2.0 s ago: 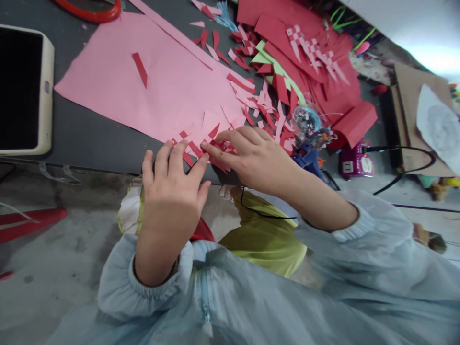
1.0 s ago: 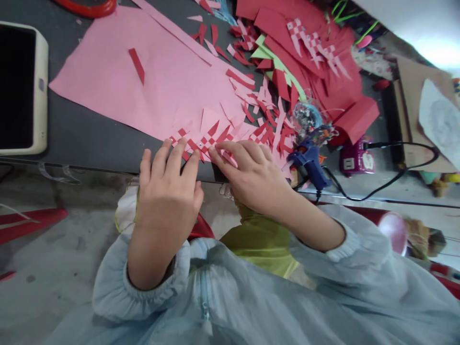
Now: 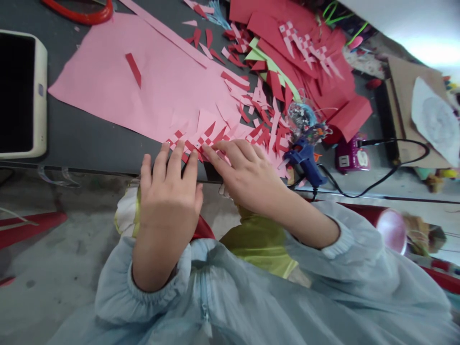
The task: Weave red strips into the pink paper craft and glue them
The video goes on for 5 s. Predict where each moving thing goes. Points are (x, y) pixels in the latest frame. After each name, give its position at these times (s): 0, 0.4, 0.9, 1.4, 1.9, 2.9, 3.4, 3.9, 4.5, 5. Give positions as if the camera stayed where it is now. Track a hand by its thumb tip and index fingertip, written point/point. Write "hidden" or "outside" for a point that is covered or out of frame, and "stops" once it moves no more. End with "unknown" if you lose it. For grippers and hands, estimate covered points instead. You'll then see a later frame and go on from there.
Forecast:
left hand: (197, 183)/(200, 155) (197, 183)/(201, 153) (195, 183)/(201, 153) (195, 181)/(201, 153) (195, 180)/(198, 153) (199, 161)/(196, 142) (196, 157)/(198, 145) (181, 155)/(189, 147) (174, 164)/(179, 146) (182, 172)/(190, 149)
right hand: (219, 169)/(203, 146) (220, 163)/(196, 145) (224, 157)/(200, 141) (223, 162)/(206, 144) (219, 164)/(203, 145) (281, 165)/(286, 174) (356, 134)/(350, 140) (399, 117)/(380, 122) (207, 156)/(201, 145) (212, 165)/(202, 160)

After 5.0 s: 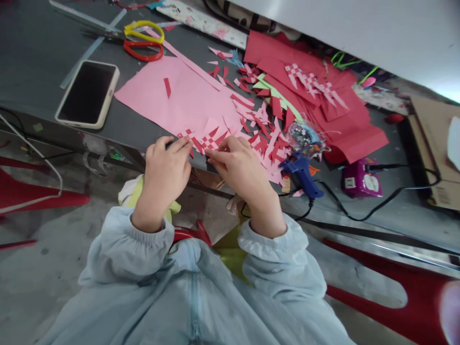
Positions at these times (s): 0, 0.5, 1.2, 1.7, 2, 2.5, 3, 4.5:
left hand: (186, 158)/(196, 144) (187, 156)/(195, 144) (185, 139)/(184, 134) (196, 142)/(191, 120) (197, 141)/(192, 122) (200, 142)/(196, 124) (196, 136)/(190, 120) (195, 131)/(184, 119)
right hand: (212, 159)/(206, 156) (210, 156)/(204, 148) (207, 154)/(204, 150) (207, 150)/(207, 146) (210, 148)/(209, 147) (217, 149)/(212, 154) (228, 182)/(223, 187) (243, 181)/(244, 190)

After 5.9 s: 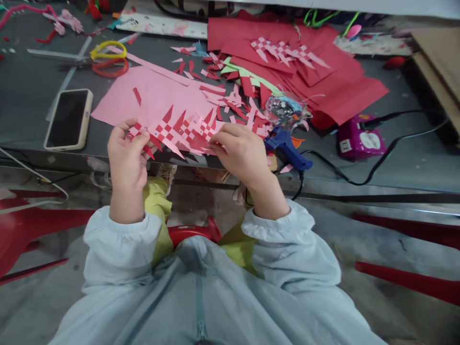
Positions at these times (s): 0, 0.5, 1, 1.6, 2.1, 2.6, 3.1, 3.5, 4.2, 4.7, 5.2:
red and pink woven paper fish chain: (175, 132) (166, 130) (160, 125) (158, 126) (155, 126) (157, 126) (171, 124) (177, 123) (176, 122) (178, 125) (184, 135)
left hand: (152, 129)/(135, 123) (142, 124)/(116, 114) (135, 117)/(106, 105) (128, 119)/(101, 107) (125, 121)/(98, 108) (126, 120)/(98, 108) (134, 117)/(124, 107) (135, 116)/(126, 105) (151, 67)/(140, 50) (159, 93)/(154, 76) (179, 122)/(168, 128)
right hand: (214, 142)/(211, 147) (220, 143)/(217, 138) (208, 145)/(200, 138) (209, 145)/(210, 149) (215, 140)/(209, 130) (206, 141)/(214, 152) (230, 134)/(236, 140) (234, 135)/(241, 140) (190, 133)/(199, 103) (170, 144)/(197, 144) (170, 141)/(195, 145)

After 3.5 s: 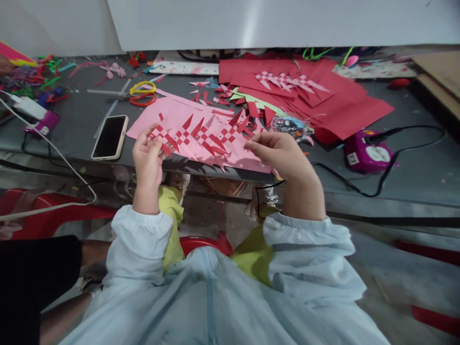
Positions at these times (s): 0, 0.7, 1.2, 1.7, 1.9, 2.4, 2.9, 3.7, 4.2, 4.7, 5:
red and pink woven paper fish chain: (194, 138) (194, 137) (195, 139) (200, 147) (197, 143) (195, 146) (192, 145) stops
left hand: (164, 133)/(157, 125) (178, 100)/(171, 89) (182, 116)/(179, 104) (196, 137)/(187, 142) (197, 139)/(188, 142) (193, 140)/(175, 148) (191, 139)/(171, 148) (189, 138)/(182, 143) (186, 137)/(181, 138) (187, 137)/(175, 142) (187, 138)/(176, 141)
right hand: (242, 147)/(249, 152) (205, 145)/(213, 123) (188, 154)/(211, 155) (188, 152)/(209, 155) (190, 150)/(207, 155) (189, 150)/(203, 156) (190, 151)/(197, 155) (191, 148)/(198, 154) (195, 146)/(196, 152) (188, 143)/(197, 152) (193, 146)/(197, 152)

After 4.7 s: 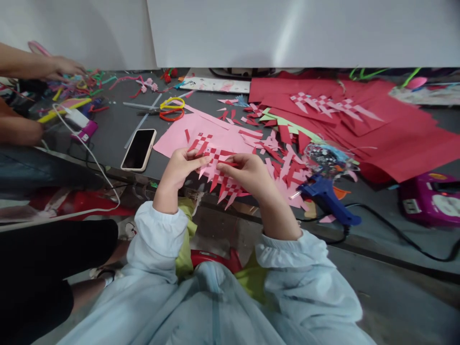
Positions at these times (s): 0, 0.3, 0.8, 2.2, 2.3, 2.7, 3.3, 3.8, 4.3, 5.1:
red and pink woven paper fish chain: (216, 164) (217, 163) (216, 161) (214, 160) (213, 160) (212, 158) (214, 159) (211, 159) (204, 157) (206, 153)
left hand: (214, 159)/(201, 161) (214, 159)/(202, 160) (213, 158)/(198, 160) (207, 154)/(194, 155) (206, 152)/(193, 154) (204, 150)/(193, 150) (206, 153)/(196, 152) (205, 148)/(195, 148) (201, 143)/(191, 145) (202, 145)/(191, 146)
right hand: (214, 165)/(222, 173) (220, 169)/(222, 173) (231, 172)/(231, 171) (249, 166)/(251, 170) (247, 168)/(251, 171) (222, 180)/(220, 181) (222, 182)/(218, 184) (221, 204)/(218, 209) (239, 222)/(247, 227) (227, 182)/(229, 179)

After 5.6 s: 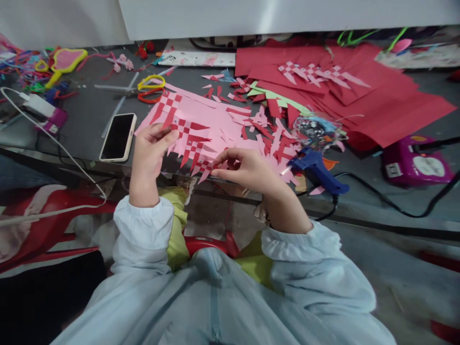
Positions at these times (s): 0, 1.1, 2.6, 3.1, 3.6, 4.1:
red and pink woven paper fish chain: (186, 134) (213, 150) (215, 152) (209, 148) (210, 149) (219, 147)
left hand: (185, 134)/(172, 135) (212, 146)/(204, 148) (215, 146)/(202, 153) (203, 135)/(196, 139) (205, 135)/(196, 140) (203, 126)/(206, 149)
right hand: (212, 173)/(215, 165) (208, 146)/(216, 148) (205, 151)/(226, 162) (216, 158)/(226, 166) (208, 165)/(229, 168) (216, 159)/(226, 162)

